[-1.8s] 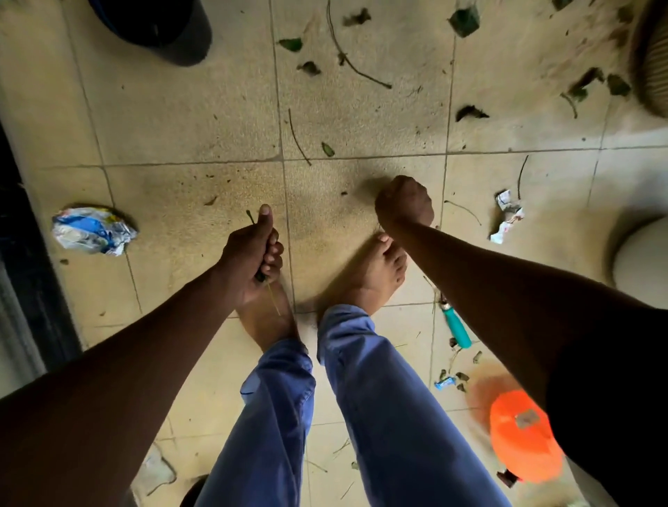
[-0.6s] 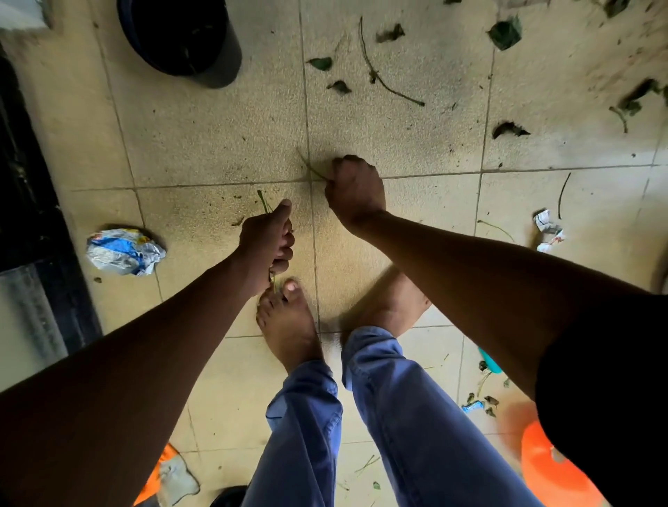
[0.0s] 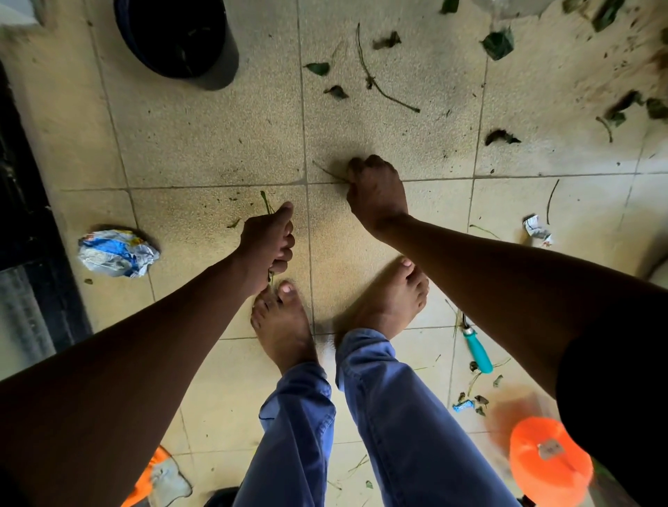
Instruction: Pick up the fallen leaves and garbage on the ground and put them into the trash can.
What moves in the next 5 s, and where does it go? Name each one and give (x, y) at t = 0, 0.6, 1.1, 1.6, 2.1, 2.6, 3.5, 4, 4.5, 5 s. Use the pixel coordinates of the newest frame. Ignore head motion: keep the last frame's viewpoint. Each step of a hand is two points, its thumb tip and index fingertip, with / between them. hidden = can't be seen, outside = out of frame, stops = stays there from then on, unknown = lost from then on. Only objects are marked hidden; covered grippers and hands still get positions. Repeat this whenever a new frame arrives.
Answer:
bunch of stems and leaves: (271, 243) (287, 219) (292, 225) (298, 219) (295, 197) (264, 209) (299, 196) (294, 210) (310, 191) (364, 147)
short thin stem: (332, 174) (296, 181) hidden hidden hidden hidden hidden hidden hidden hidden
long curved stem: (374, 83) (374, 83) (374, 83) (370, 94) (303, 203) hidden hidden hidden hidden hidden
crinkled dark leaf: (387, 41) (387, 41) (387, 41) (387, 41) (387, 41) (387, 41) (387, 41) (380, 69) (373, 97) hidden
left hand: (291, 204)/(283, 231) (289, 158)/(313, 193) (297, 185)/(305, 214) (306, 175)/(325, 191) (298, 154)/(311, 190) (267, 168)/(274, 202) (291, 158)/(308, 185) (291, 175)/(301, 198) (316, 156)/(324, 172) (361, 107)/(394, 125)
right hand: (364, 184)/(357, 173) (306, 206)/(319, 193) (387, 122)/(379, 106) (392, 124)/(392, 127) (315, 195)/(324, 207) (364, 97)/(306, 59) (310, 198)/(304, 203) (385, 80)/(365, 43) (389, 90)/(375, 90) (374, 172)/(373, 168)

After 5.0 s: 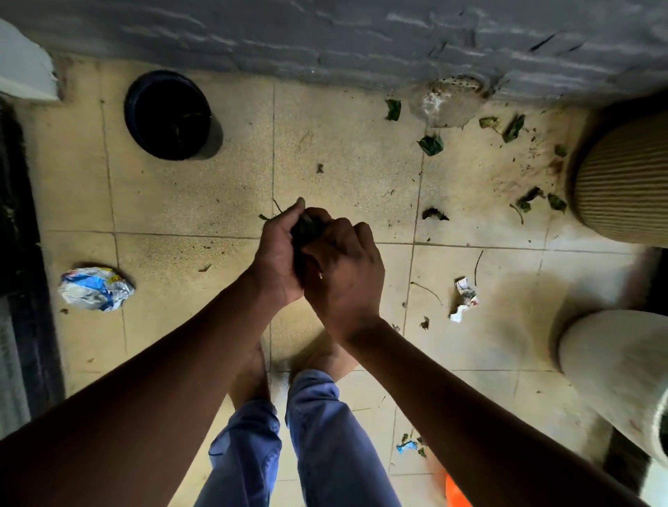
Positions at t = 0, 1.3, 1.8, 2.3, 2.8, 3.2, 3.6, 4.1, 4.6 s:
bunch of stems and leaves: (304, 232) (339, 228) (322, 213) (290, 219) (276, 234) (286, 231) (374, 260) (440, 310) (474, 358)
curled blackish leaf: (434, 214) (428, 202) hidden hidden hidden hidden hidden hidden hidden
broad green leaf: (430, 144) (430, 144) (421, 148) (396, 159) (367, 172) (340, 184) hidden hidden hidden
folded green leaf: (392, 109) (392, 109) (392, 109) (381, 130) hidden hidden hidden hidden hidden
tiny leaf scrap: (319, 167) (319, 167) (319, 167) (319, 167) (318, 182) hidden hidden hidden hidden
left hand: (305, 201)/(325, 221) (357, 206)/(345, 216) (340, 187)/(328, 199) (307, 192)/(293, 205) (293, 206)/(278, 220) (300, 198)/(290, 214) (390, 215)/(391, 242) (455, 267)/(462, 295) (481, 331)/(485, 355)
right hand: (310, 252)/(311, 248) (437, 204)/(432, 201) (433, 152)/(421, 145) (388, 133)/(382, 128) (339, 186)/(323, 177) (336, 182)/(337, 180) (385, 272)/(371, 250) (460, 369)/(438, 322) (483, 402)/(466, 378)

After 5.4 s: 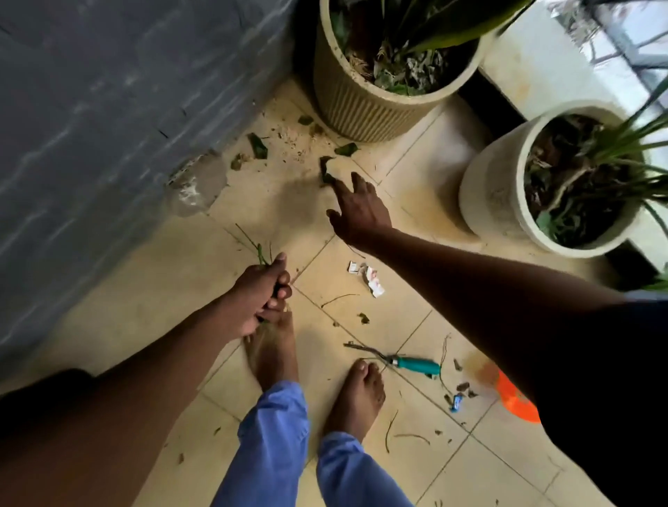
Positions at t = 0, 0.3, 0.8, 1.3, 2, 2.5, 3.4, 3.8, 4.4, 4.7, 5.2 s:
bunch of stems and leaves: (271, 287) (251, 275) (256, 267) (251, 266) (243, 268) (244, 268) (230, 293) (232, 299) (310, 327) (339, 361) (343, 409)
left hand: (284, 254)/(281, 281) (262, 242)/(254, 265) (268, 236)/(259, 258) (260, 234)/(252, 255) (254, 238)/(245, 259) (254, 237)/(247, 257) (237, 261)/(229, 282) (235, 263)/(231, 285) (318, 283)/(346, 301) (353, 320)/(366, 334) (354, 374)/(356, 388)
right hand: (331, 210)/(335, 174) (322, 171)/(323, 150) (327, 172)/(323, 161) (338, 174)/(331, 167) (269, 296)/(270, 294) (268, 149)/(260, 151) (249, 166)/(234, 160) (254, 219)/(254, 217) (315, 317)/(308, 309) (353, 363)/(349, 355) (357, 440)/(354, 424)

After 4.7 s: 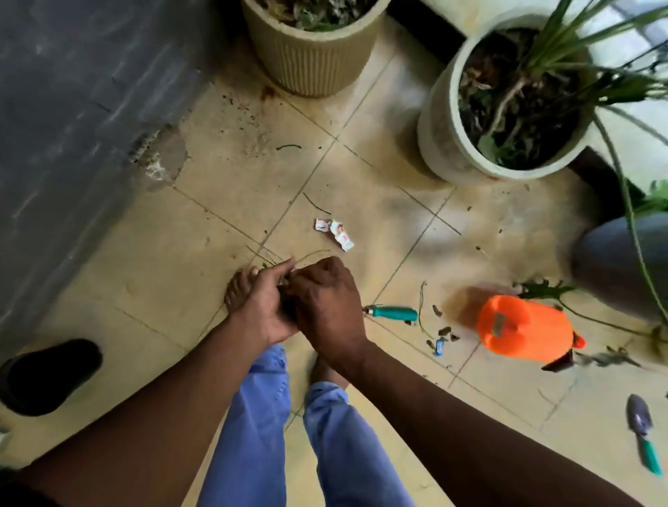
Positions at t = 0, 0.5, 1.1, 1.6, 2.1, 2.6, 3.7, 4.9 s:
bunch of stems and leaves: (285, 298) (294, 342) (282, 328) (250, 326) (249, 324) (256, 318) (249, 301) (257, 268)
thin green stem: (313, 253) (313, 253) (313, 253) (313, 253) (302, 265) hidden hidden hidden
thin dark stem: (315, 205) (315, 205) (315, 205) (315, 205) (315, 205) (315, 205) (307, 188) hidden
left hand: (298, 262)/(311, 273) (309, 314)/(308, 324) (291, 306)/(291, 314) (264, 306)/(259, 314) (260, 302)/(256, 313) (267, 297)/(263, 309) (259, 276)/(251, 287) (258, 243)/(274, 245)
right hand: (296, 298)/(292, 292) (304, 366)/(302, 353) (345, 308)/(343, 292) (338, 279)/(333, 272) (313, 265)/(309, 263) (314, 257)/(311, 250) (316, 203)/(314, 199) (262, 259)/(263, 260)

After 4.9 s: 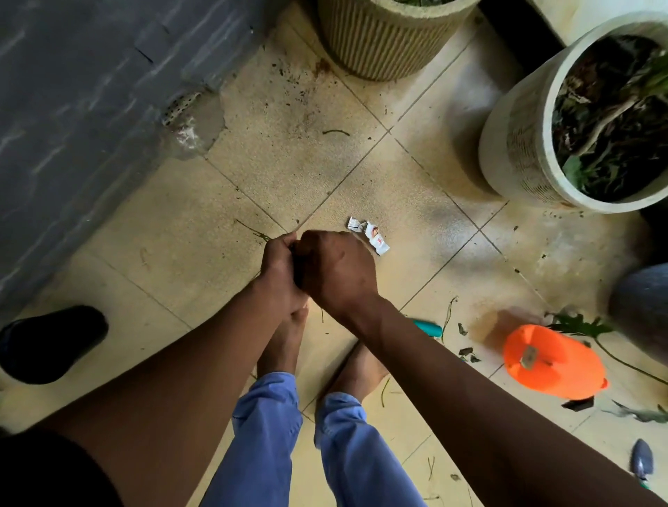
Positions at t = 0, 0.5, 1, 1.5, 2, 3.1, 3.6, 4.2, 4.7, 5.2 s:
bunch of stems and leaves: (296, 267) (276, 229) (243, 268) (274, 257) (321, 327) (329, 401) (326, 411) (363, 433) (379, 443) (377, 435)
short hooked green stem: (336, 132) (336, 132) (329, 136) (292, 236) hidden hidden hidden hidden hidden hidden
small bunch of thin stems: hidden hidden hidden hidden hidden (436, 479) (436, 479) (436, 475) (444, 482) outside
left hand: (297, 238)/(316, 243) (286, 295)/(298, 290) (255, 246)/(241, 255) (279, 230)/(278, 246) (335, 286)/(333, 319) (351, 381)/(344, 404) (346, 398)/(338, 415) (382, 426)/(374, 441) (394, 438)/(389, 451) (394, 432)/(386, 443)
right hand: (306, 260)/(307, 261) (285, 197)/(281, 198) (337, 131)/(334, 122) (295, 230)/(294, 231) (334, 320)/(335, 325) (380, 432)/(380, 423) (386, 416)/(387, 403) (429, 491)/(436, 483) (438, 494)/(434, 491) outside

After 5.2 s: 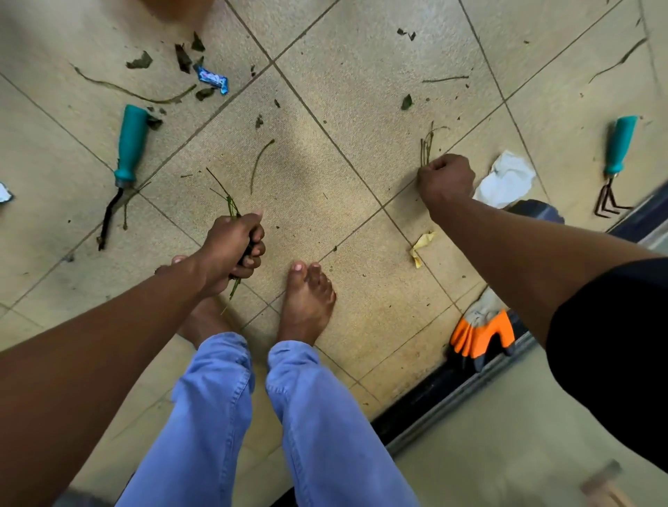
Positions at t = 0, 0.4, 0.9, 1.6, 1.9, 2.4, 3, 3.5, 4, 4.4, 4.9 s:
bunch of stems and leaves: (244, 247) (238, 249) (246, 247) (235, 240) (212, 227) (168, 227) (159, 220) (130, 208) (135, 229) (130, 250) (123, 250)
small bunch of thin stems: (426, 149) (432, 149) (421, 148) (374, 135) (257, 96) (147, 102) (128, 128) hidden hidden hidden hidden
long wavy stem: (132, 93) (132, 93) (132, 93) (132, 93) (132, 93) (129, 98) (133, 120) (148, 161) hidden hidden hidden
dark dried leaf pieces: (187, 54) (187, 54) (187, 54) (187, 54) (187, 54) (187, 54) (187, 54) (187, 54) (187, 54) (165, 47) hidden
triangular green leaf piece: (139, 62) (139, 62) (139, 62) (139, 62) (139, 62) (139, 62) (139, 62) (139, 62) (139, 62) (139, 62) (146, 87)
left hand: (262, 214)/(253, 238) (253, 218)/(246, 239) (260, 215)/(254, 236) (248, 211)/(243, 231) (222, 199)/(217, 219) (171, 196)/(167, 217) (149, 189)/(160, 199) (122, 146)/(168, 193) (120, 189)/(138, 220) (119, 215)/(135, 244) (112, 215)/(125, 244)
right hand: (429, 171)/(427, 170) (431, 169)/(436, 163) (429, 169)/(427, 167) (375, 151)/(378, 151) (272, 115)/(263, 99) (165, 100)/(173, 100) (154, 147)/(160, 155) (160, 216)/(151, 224) (185, 70)/(191, 46) (171, 46)/(161, 44) (152, 76)/(148, 73)

